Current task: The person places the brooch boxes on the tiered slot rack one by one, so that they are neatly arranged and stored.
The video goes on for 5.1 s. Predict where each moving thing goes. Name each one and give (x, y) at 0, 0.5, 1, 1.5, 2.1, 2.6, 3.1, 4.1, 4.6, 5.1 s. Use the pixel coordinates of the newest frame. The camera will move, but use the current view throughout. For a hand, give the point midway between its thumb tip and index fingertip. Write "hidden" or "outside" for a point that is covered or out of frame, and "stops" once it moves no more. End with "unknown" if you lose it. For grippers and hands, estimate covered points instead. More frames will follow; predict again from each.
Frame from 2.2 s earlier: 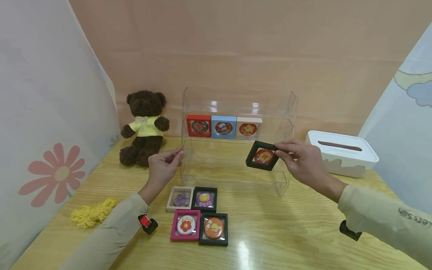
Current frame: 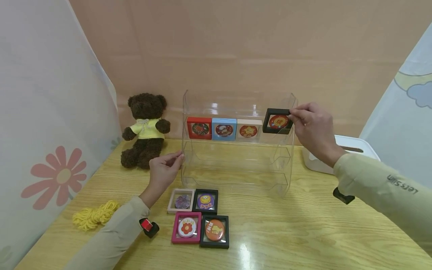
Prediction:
black box with red brooch: (277, 121) (275, 125) (274, 130) stops
right hand: (295, 113) (290, 119) (290, 122) (290, 125) (290, 125) (293, 128) (266, 162) (229, 224) (225, 230) (226, 233)

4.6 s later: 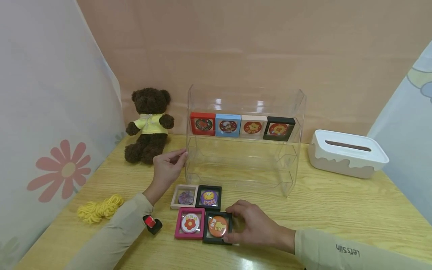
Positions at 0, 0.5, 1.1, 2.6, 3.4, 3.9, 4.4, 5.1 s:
black box with orange brooch: (218, 227) (218, 228) (225, 230) (252, 187) (240, 160) (230, 148) (219, 145) (205, 146)
right hand: (227, 228) (228, 230) (236, 231) (265, 185) (257, 161) (245, 148) (232, 144) (216, 145)

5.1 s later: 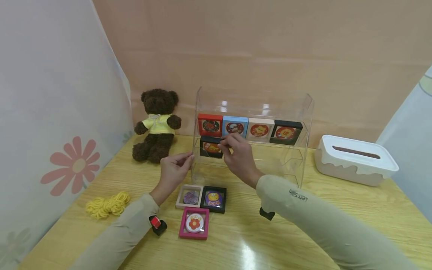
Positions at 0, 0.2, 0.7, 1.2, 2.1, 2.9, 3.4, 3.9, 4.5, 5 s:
black box with purple and yellow brooch: (214, 199) (214, 199) (214, 199) (214, 199) (214, 199) (214, 199) (216, 199) (216, 198) (217, 200) (221, 191)
right hand: (222, 146) (221, 147) (218, 151) (218, 149) (217, 196) (224, 200) (224, 200) (223, 201) (224, 198) (229, 189)

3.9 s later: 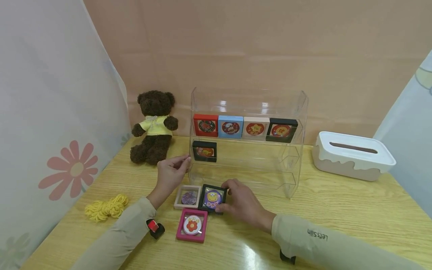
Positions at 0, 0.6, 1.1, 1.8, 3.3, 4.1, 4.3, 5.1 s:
black box with purple and yellow brooch: (213, 198) (214, 200) (217, 191) (229, 171) (232, 145) (229, 149) (229, 151) (228, 153)
right hand: (221, 201) (221, 197) (225, 189) (238, 168) (245, 142) (239, 146) (238, 148) (237, 151)

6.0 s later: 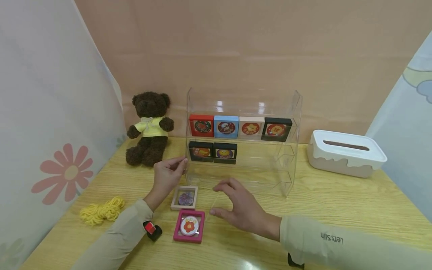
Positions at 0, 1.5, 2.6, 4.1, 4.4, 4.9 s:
magenta box with flower brooch: (189, 226) (189, 226) (202, 230) (239, 190) (243, 182) (249, 167)
right hand: (214, 202) (198, 228) (212, 231) (253, 191) (258, 182) (266, 167)

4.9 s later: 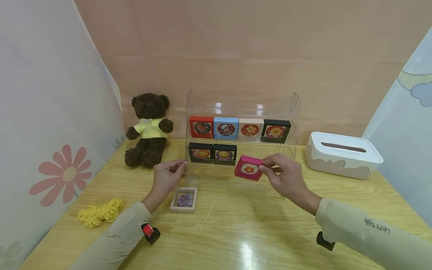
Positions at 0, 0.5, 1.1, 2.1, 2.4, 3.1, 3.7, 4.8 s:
magenta box with flower brooch: (249, 168) (253, 157) (254, 152) (250, 154) stops
right hand: (265, 168) (271, 156) (271, 149) (263, 150) (262, 151) (261, 153) (230, 196) (197, 202)

